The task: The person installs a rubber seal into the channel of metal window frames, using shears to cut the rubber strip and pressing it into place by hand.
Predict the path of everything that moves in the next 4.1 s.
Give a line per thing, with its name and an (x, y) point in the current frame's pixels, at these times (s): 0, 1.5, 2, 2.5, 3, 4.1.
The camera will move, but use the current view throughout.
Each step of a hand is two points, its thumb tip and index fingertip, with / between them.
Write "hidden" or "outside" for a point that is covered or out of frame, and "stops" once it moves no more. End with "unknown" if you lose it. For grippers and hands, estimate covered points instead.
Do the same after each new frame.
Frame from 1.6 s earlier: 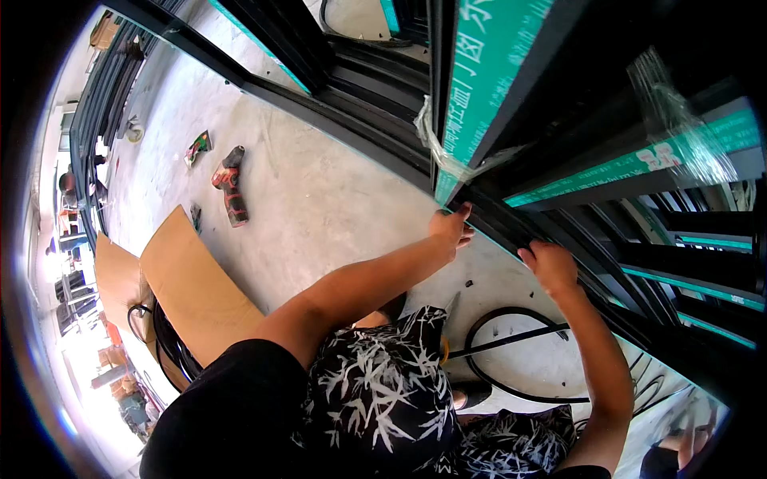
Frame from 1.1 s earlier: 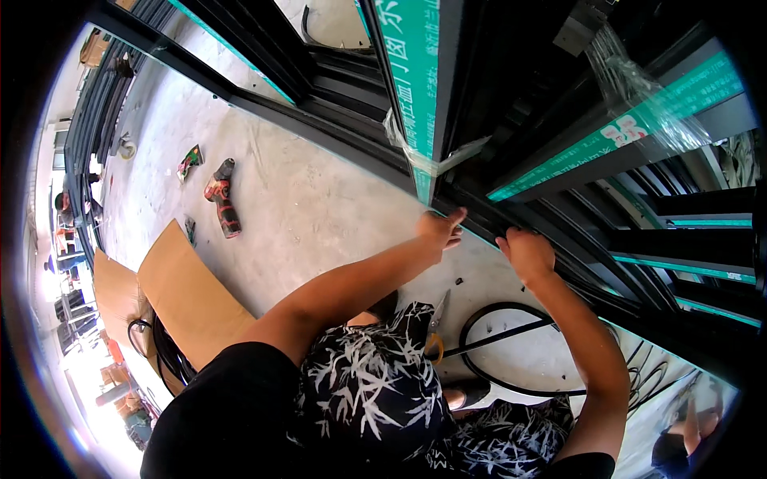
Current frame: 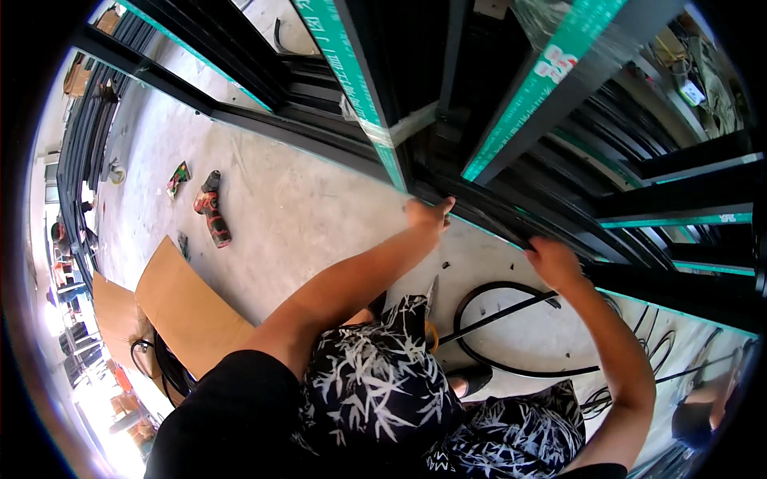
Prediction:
shears with red and yellow handles: (430, 319) (430, 319) (430, 319) (430, 319) (430, 319) (500, 343)
black rubber seal strip: (491, 224) (507, 233) (523, 239) (571, 270) (582, 278) (577, 277)
left hand: (454, 201)/(442, 207) (484, 218)/(471, 217) (493, 228)/(474, 231) (559, 266)/(567, 254) (579, 278)/(578, 268) (578, 282)/(573, 270)
right hand: (525, 254)/(535, 252) (529, 245)/(539, 248) (541, 250)/(548, 248) (589, 282)/(579, 284) (593, 285)/(584, 288) (494, 337)/(499, 335)

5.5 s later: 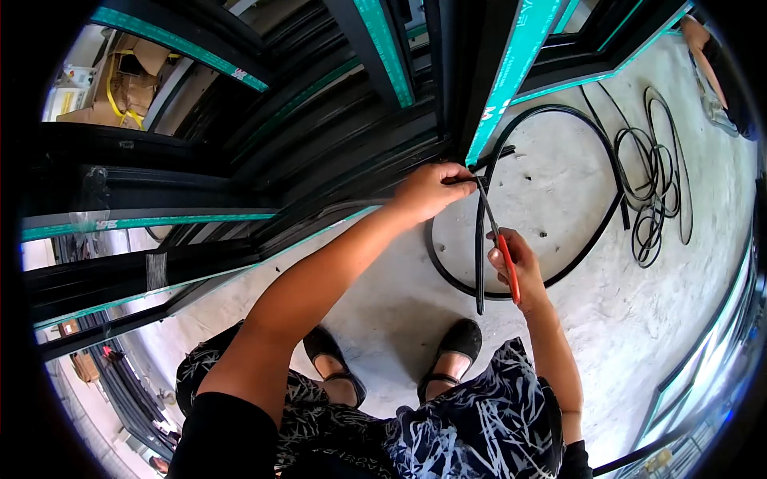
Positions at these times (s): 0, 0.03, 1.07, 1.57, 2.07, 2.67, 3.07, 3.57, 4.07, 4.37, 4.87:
shears with red and yellow handles: (500, 241) (500, 241) (491, 264) (491, 264) (491, 264) (491, 264) (491, 264) (484, 245) (526, 227) (525, 231) (501, 238)
black rubber seal strip: (453, 181) (453, 181) hidden hidden hidden hidden hidden (456, 165) (456, 170) (449, 183) (430, 212)
very long black rubber strip: (628, 285) (628, 285) (628, 285) outside outside (643, 322) (638, 299) stops
left hand: (474, 188)/(470, 183) (474, 188)/(470, 183) (544, 446)/(581, 393) unknown
right hand: (487, 250)/(492, 240) (485, 250)/(491, 240) (459, 396)/(464, 387) outside unknown

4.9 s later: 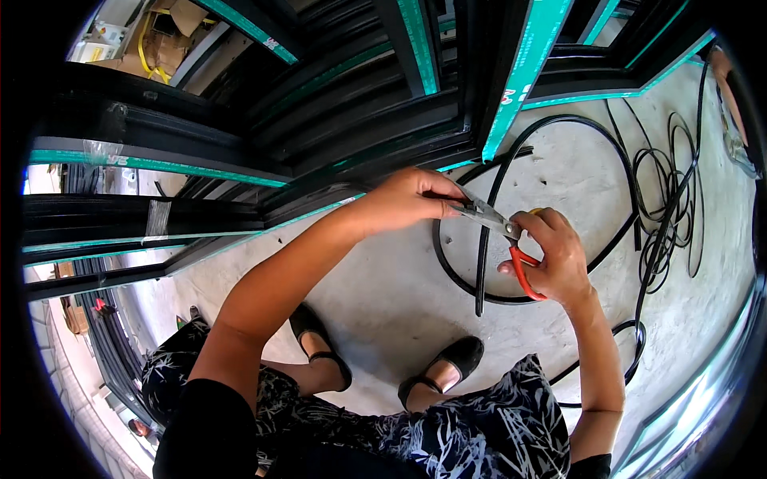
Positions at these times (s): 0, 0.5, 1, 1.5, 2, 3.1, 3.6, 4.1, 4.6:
shears with red and yellow handles: (509, 232) (508, 244) (548, 235) (543, 223) stops
black rubber seal strip: (441, 198) (441, 202) (462, 182) (441, 155) (439, 164) (423, 163) (436, 164) (427, 169) (421, 166)
left hand: (457, 215)/(465, 207) (454, 217)/(466, 210) (461, 187)/(469, 175) (430, 158)/(425, 154) (427, 158)/(424, 155) (410, 165)/(403, 163) (418, 155)/(416, 156) (407, 168)/(409, 163) (401, 169)/(401, 167)
right hand: (504, 267)/(519, 223) (496, 273)/(514, 239) (527, 243)/(547, 234) (475, 189)/(475, 193) (457, 155)/(452, 168) (436, 155)/(436, 162) (448, 153)/(441, 166) (439, 158)/(439, 171) (431, 158)/(433, 165)

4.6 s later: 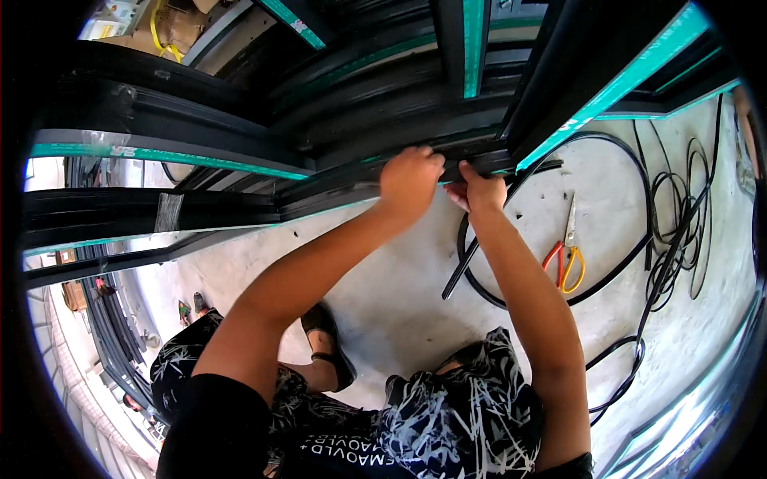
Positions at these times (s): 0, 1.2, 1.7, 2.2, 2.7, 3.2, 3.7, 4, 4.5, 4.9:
black rubber seal strip: (452, 169) (443, 167) (432, 167) (427, 166) (426, 165) (429, 163) (437, 171) (441, 177) (434, 178) (435, 181)
left hand: (432, 171)/(432, 169) (425, 175)/(420, 174) (412, 180)/(411, 174) (407, 170)/(407, 169) (408, 171)/(411, 169) (406, 170)/(410, 171) (409, 174)/(410, 172) (412, 181)/(414, 179) stops
right hand: (461, 162)/(462, 168) (470, 178)/(460, 156) (462, 169)/(459, 160) (454, 168)/(450, 163) (449, 175)/(443, 164) (448, 204)/(454, 190) (445, 159)/(451, 175) (453, 163)/(457, 179) (448, 171)/(453, 179) (443, 174)/(449, 177)

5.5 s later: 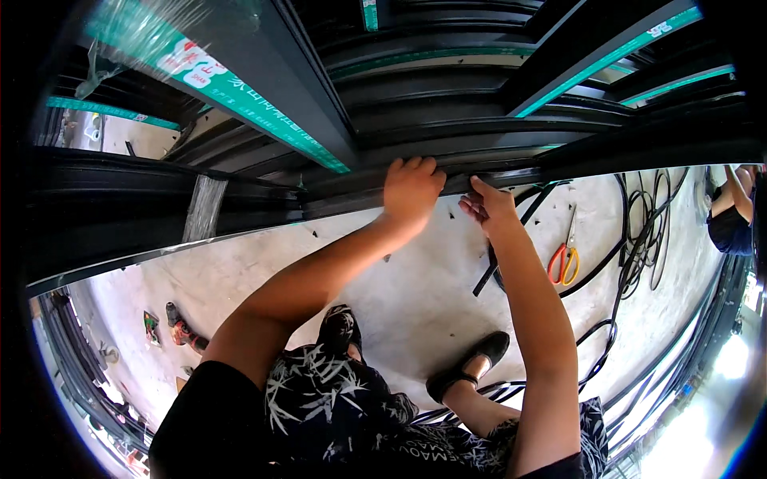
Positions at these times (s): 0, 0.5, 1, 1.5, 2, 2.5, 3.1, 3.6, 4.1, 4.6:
black rubber seal strip: (457, 182) (451, 185) (449, 182) (441, 189) (426, 188) (412, 190) (388, 194) (437, 185) (437, 185) hidden
black rubber seal strip: (533, 207) (533, 207) (533, 207) (533, 207) (533, 207) (533, 207) (533, 207) (533, 207) (533, 207) (420, 287)
left hand: (439, 186)/(435, 182) (437, 181)/(435, 177) (439, 180)/(433, 176) (433, 177)/(427, 176) (409, 180)/(407, 180) (395, 183)/(394, 183) (365, 210)/(369, 184) (415, 198)/(418, 178) (412, 198)/(416, 185) (381, 211)/(403, 194)
right hand: (470, 177)/(471, 186) (462, 180)/(465, 188) (455, 179)/(459, 187) (441, 179)/(442, 185) (438, 180)/(440, 190) (417, 183)/(421, 191) (403, 185)/(409, 194) (444, 213)/(446, 216) (516, 232)/(516, 224) (410, 244)/(408, 264)

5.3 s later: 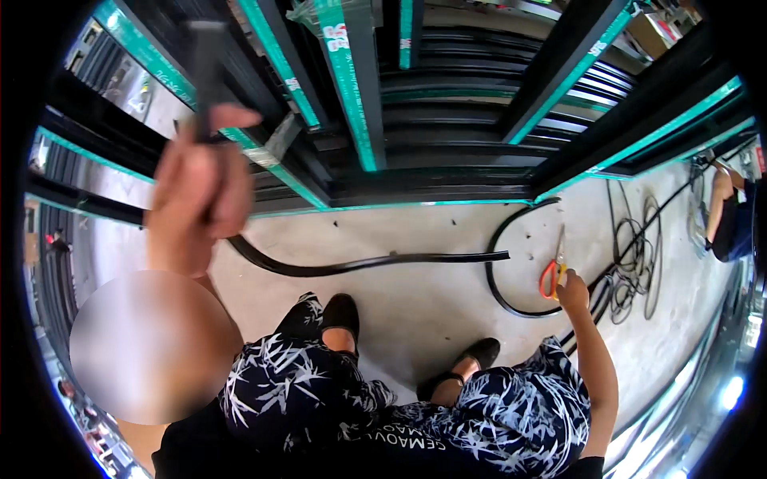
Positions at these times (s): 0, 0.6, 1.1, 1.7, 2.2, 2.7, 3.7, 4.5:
shears with red and yellow handles: (557, 263) (537, 274) (511, 244) (492, 256) (484, 252) (501, 231) (517, 260) (496, 259)
black rubber seal strip: (300, 271) (433, 232) (436, 252) (459, 251) (466, 248) (396, 294) (423, 265) (431, 305)
left hand: (193, 148)/(247, 112) (431, 219)/(430, 210) (450, 207)/(462, 203) (459, 224)/(459, 194) (457, 221)/(455, 202) (271, 234)/(262, 201) (486, 215)/(487, 215) (446, 202)/(457, 246)
right hand: (559, 284)/(567, 272) (523, 279)/(531, 267) (487, 282)/(517, 236) (466, 289)/(499, 242) (454, 283)/(485, 246) (496, 241)/(508, 229) (501, 269)/(516, 258) (471, 285)/(496, 241)

